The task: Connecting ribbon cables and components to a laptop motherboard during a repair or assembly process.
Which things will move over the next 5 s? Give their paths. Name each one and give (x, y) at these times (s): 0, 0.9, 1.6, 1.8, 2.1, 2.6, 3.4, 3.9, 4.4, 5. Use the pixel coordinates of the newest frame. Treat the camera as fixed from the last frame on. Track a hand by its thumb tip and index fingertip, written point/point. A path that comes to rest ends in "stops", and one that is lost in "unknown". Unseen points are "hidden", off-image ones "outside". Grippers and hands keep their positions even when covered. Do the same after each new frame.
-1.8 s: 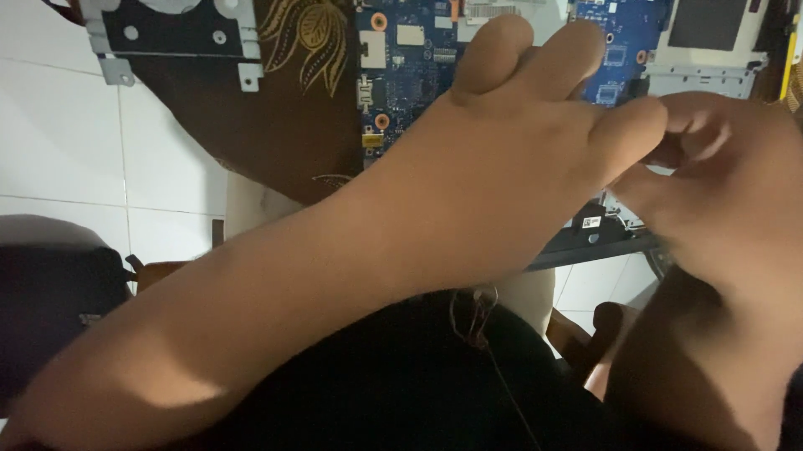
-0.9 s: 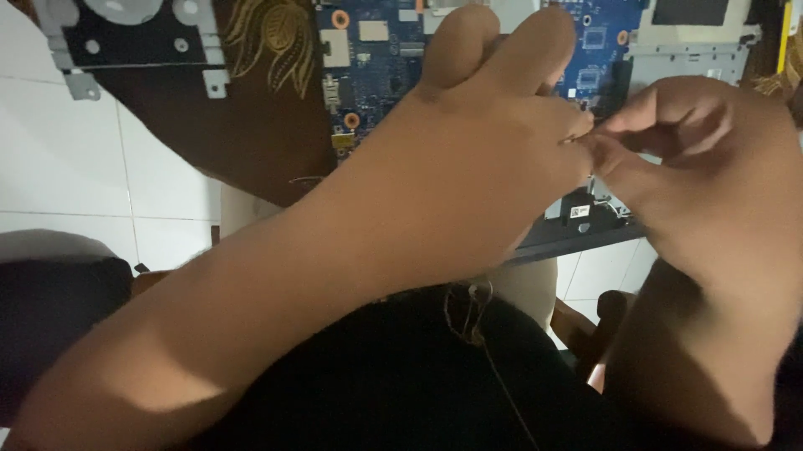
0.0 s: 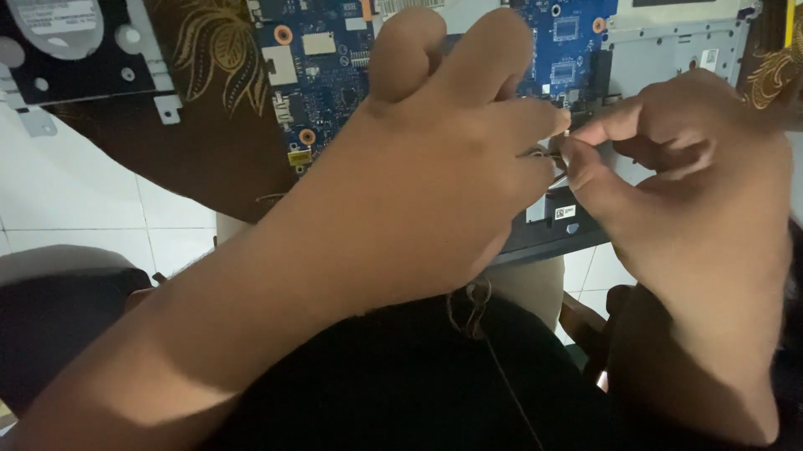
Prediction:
thin cable with small white plug: (563, 143) (573, 131) (566, 130) (565, 123) (559, 149) (576, 148) (570, 148) (563, 152) (576, 149) (580, 143)
black and white antenna wires: (540, 153) (532, 148) (548, 150) (543, 153) (535, 157) (519, 166) hidden hidden hidden hidden
left hand: (486, 151)/(501, 177) (493, 171)/(509, 174) (484, 154)/(527, 164) (465, 152)/(496, 193) (482, 173)/(543, 162) (588, 150)/(558, 148) (579, 131)/(549, 164) (563, 137)/(536, 154) (554, 160)/(538, 174) (514, 131)/(495, 198)
right hand: (579, 136)/(593, 162) (578, 122)/(577, 153) (566, 135)/(583, 147) (565, 127)/(582, 142) (553, 160)/(579, 163) (573, 152)/(582, 177) (563, 147)/(575, 156) (575, 151)/(578, 183) (585, 149)/(595, 183) (587, 145)/(598, 174)

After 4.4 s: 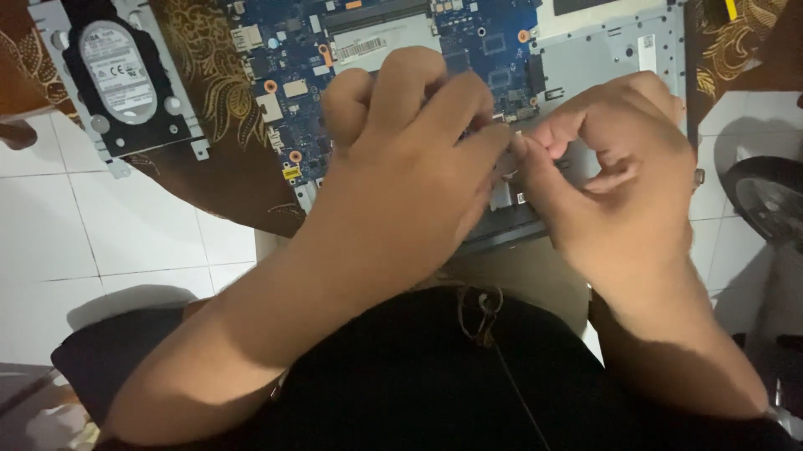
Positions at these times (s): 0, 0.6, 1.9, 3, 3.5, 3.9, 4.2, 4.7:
thin cable with small white plug: (518, 138) (528, 133) (519, 127) (515, 123) (510, 124) stops
left hand: (491, 148)/(474, 160) (457, 130)/(447, 184) (449, 168)/(461, 157) (442, 171)/(459, 153) (453, 169)/(450, 154) (438, 161)/(438, 164) (447, 162)/(448, 160) (436, 149)/(441, 175)
right hand: (527, 137)/(538, 164) (533, 134)/(546, 157) (527, 124)/(537, 125) (521, 119)/(532, 153) (523, 124)/(523, 117) (518, 121)/(520, 120) (521, 119)/(517, 119) (556, 166)/(542, 160)

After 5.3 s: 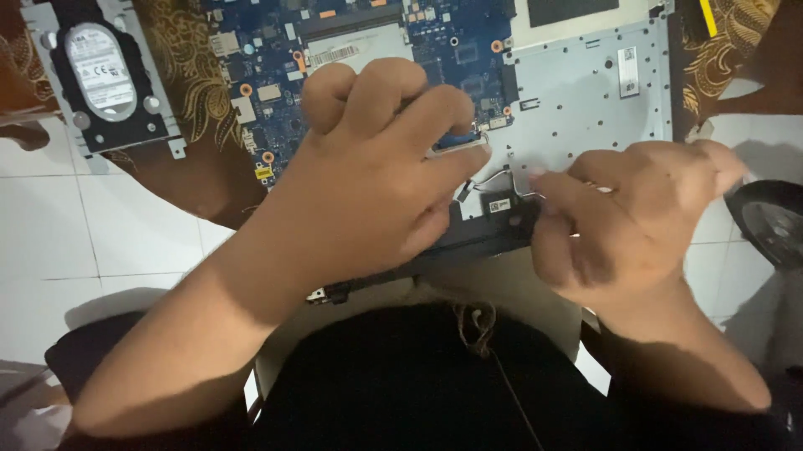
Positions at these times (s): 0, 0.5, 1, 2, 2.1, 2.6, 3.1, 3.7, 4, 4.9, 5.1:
thin cable with small white plug: (486, 135) (486, 135) (486, 135) (471, 150) (473, 150) (486, 137) (486, 137) (486, 139) (483, 137) (486, 145) (486, 145)
black and white antenna wires: (467, 185) (474, 183) (473, 190) (471, 193) (470, 195) (471, 190) (475, 187) (475, 176) (474, 183) (459, 168) (463, 174)
left hand: (426, 162)/(452, 167) (443, 159)/(461, 164) (421, 157)/(448, 186) (414, 167)/(425, 179) (422, 165)/(427, 188) (416, 166)/(439, 183) (431, 148)/(435, 181) (433, 155)/(442, 171) (448, 169)/(435, 187) (424, 160)/(420, 163) (444, 173)/(414, 186)
right hand: (579, 203)/(530, 180) (559, 200)/(508, 193) (528, 170)/(512, 158) (505, 131)/(490, 148) (512, 126)/(496, 155) (550, 163)/(520, 154) (555, 173)/(495, 159) (549, 167)/(501, 149) (534, 172)/(495, 145) (541, 177)/(507, 160) (535, 179)/(504, 163)

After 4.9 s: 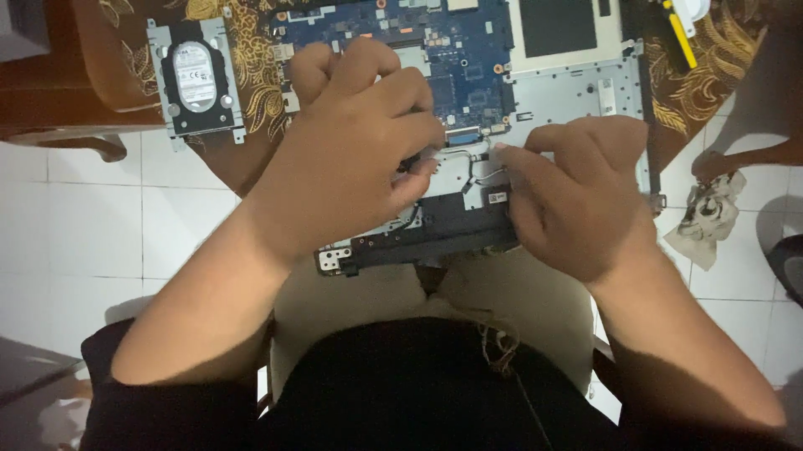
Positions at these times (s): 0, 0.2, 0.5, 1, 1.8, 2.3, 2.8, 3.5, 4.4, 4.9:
black and white antenna wires: (459, 153) (461, 155) (460, 158) (472, 172) (475, 170) (477, 158) (471, 159) (465, 156) stops
left hand: (431, 146)/(428, 146) (446, 156)/(421, 163) (444, 161)/(431, 170) (471, 180)/(456, 191) (484, 182)/(466, 174) (469, 161)/(464, 154) (460, 160)/(476, 128) (449, 150)/(436, 156) (444, 142)/(423, 168) (424, 128)/(435, 54)
right hand: (535, 174)/(504, 156) (530, 176)/(502, 159) (536, 178)/(500, 161) (529, 174)/(505, 162) (488, 170)/(485, 169) (495, 155)/(493, 168) (490, 161)/(482, 162) (514, 161)/(495, 153) (601, 152)/(586, 135) (793, 67)/outside

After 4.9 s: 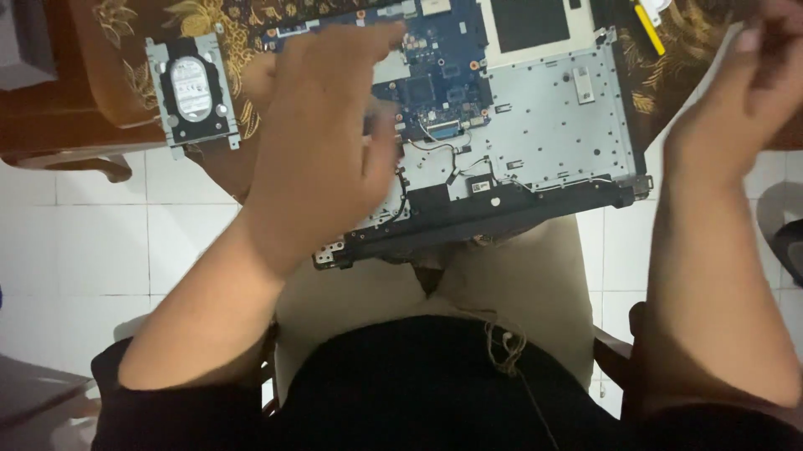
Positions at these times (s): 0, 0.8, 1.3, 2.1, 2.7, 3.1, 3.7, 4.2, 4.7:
small wireless card with white label: hidden hidden hidden outside outside outside (576, 66) (443, 117) (417, 114)
left hand: (398, 114)/(400, 43) (440, 428)/(493, 420) outside (304, 308)/(303, 298) (286, 299)/(295, 309) (299, 293)/(305, 284) (370, 123)/(430, 118) (413, 179)/(426, 186) (411, 202)/(413, 201)
right hand: (749, 40)/(766, 5) (699, 48)/outside (689, 52)/(718, 12) outside outside outside (576, 56)/(625, 36) (452, 117)/(457, 100) (437, 114)/(434, 98)

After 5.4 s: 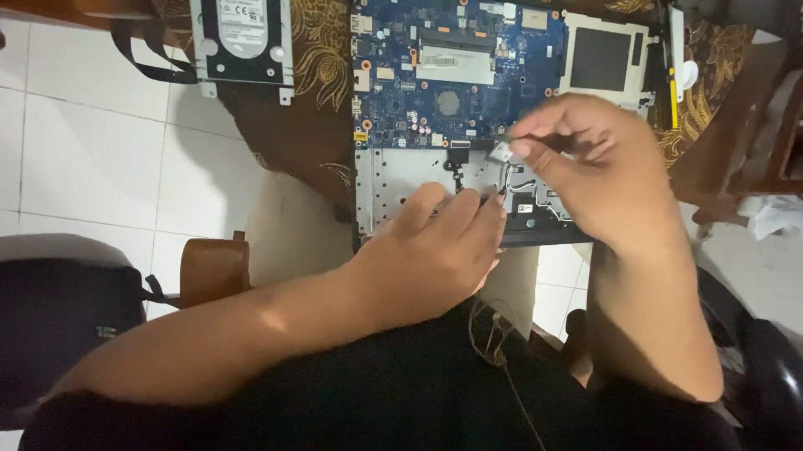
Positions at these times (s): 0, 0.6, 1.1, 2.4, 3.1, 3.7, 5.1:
small wireless card with white label: (501, 152) (482, 169) (483, 167) (490, 171) (493, 160) (492, 159) (487, 157)
black and white antenna wires: (503, 179) (502, 199) hidden hidden hidden hidden hidden
left hand: (492, 243)/(493, 206) (493, 237)/(476, 234) (496, 237)/(480, 229) (496, 237)/(488, 224) (500, 239)/(493, 217) (499, 238)/(498, 212) (491, 247)/(486, 223)
right hand: (514, 144)/(515, 134) (499, 160)/(498, 157) (484, 173)/(493, 168) (493, 186)/(491, 167) (492, 180)/(500, 159) (489, 177)/(497, 158) (484, 171)/(493, 160)

